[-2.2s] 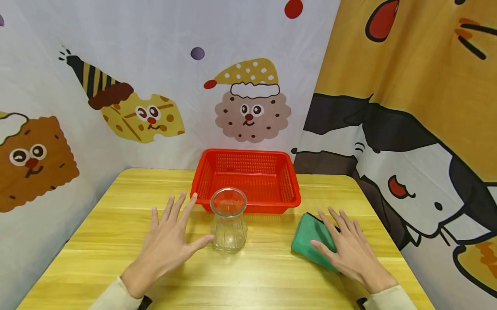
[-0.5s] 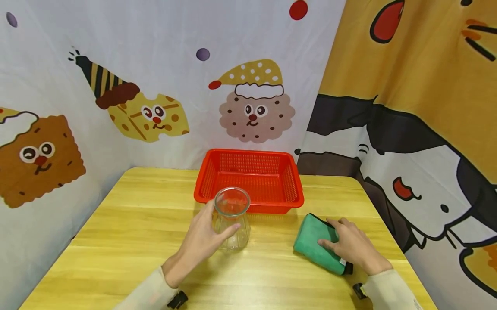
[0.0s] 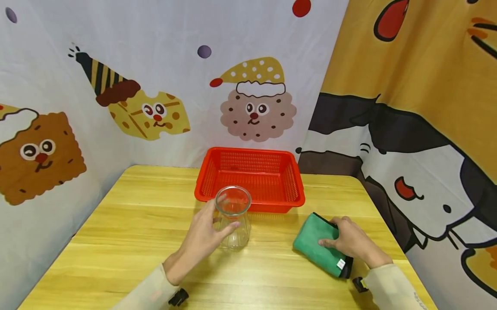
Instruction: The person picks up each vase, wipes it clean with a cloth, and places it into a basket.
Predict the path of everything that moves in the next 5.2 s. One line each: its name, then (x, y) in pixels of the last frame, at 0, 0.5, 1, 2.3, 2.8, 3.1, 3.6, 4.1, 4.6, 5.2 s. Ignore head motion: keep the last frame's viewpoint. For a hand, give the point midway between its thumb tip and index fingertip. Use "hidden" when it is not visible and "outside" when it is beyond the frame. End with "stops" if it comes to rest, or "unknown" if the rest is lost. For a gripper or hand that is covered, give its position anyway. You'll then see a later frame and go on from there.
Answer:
green cloth with black trim: (322, 245) (322, 246) (320, 247) (284, 230) (268, 222) (258, 222) (256, 231) (255, 231) (252, 232) (251, 233)
right hand: (326, 233) (327, 231) (325, 231) (297, 228) (278, 228) (259, 237) (258, 232) (259, 218) (253, 217) (253, 219)

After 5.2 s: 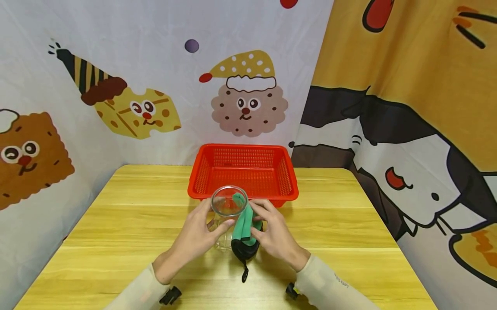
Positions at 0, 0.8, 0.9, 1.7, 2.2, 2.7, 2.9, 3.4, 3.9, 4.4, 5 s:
green cloth with black trim: (245, 229) (250, 227) (254, 226) (244, 232) (245, 235) (242, 231) (243, 230) (243, 232) (244, 232) (246, 234) (249, 240)
right hand: (247, 215) (261, 219) (265, 219) (251, 214) (256, 222) (251, 215) (252, 214) (247, 215) (241, 214) (243, 216) (248, 225)

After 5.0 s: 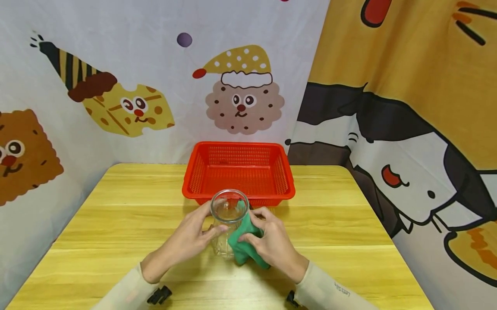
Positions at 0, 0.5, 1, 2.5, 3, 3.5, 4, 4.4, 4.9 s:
green cloth with black trim: (245, 240) (251, 247) (252, 250) (253, 251) (253, 251) (254, 248) (253, 246) (252, 245) (251, 239)
right hand: (244, 225) (247, 229) (249, 232) (250, 234) (249, 233) (248, 231) (247, 228) (247, 226) (246, 220)

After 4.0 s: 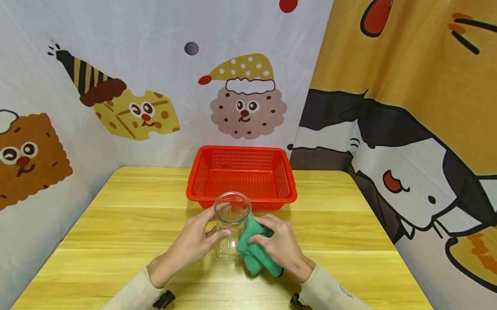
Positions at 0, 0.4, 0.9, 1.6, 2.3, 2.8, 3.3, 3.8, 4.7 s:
green cloth with black trim: (255, 248) (253, 246) (253, 240) (253, 238) (250, 236) (249, 235) (248, 235) (247, 237) (248, 240)
right hand: (249, 229) (249, 227) (248, 222) (251, 219) (252, 217) (251, 215) (247, 217) (245, 220) (247, 222)

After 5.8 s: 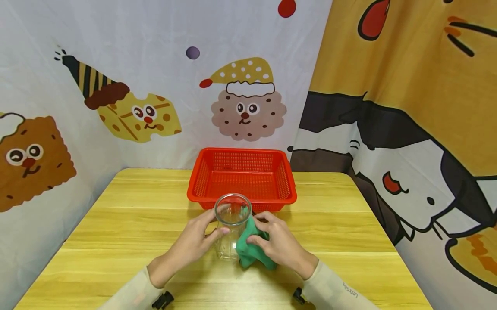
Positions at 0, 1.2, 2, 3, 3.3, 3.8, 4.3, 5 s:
right hand: (248, 229) (251, 240) (253, 242) (251, 237) (251, 235) (251, 233) stops

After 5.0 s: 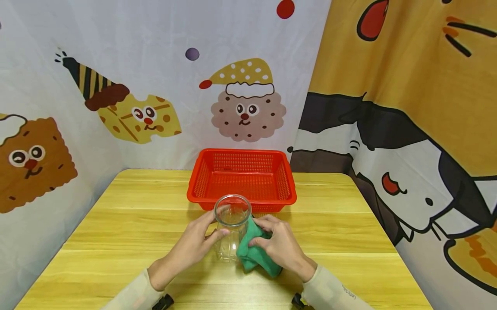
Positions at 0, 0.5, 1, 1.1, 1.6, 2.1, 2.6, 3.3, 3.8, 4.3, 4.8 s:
green cloth with black trim: (254, 248) (252, 246) (252, 243) (252, 242) (252, 240) (252, 239) (251, 238) (250, 238) (248, 237) stops
right hand: (250, 232) (249, 229) (248, 226) (248, 225) (249, 223) (251, 221) (251, 221) (249, 219) (248, 216) (242, 221) (244, 222)

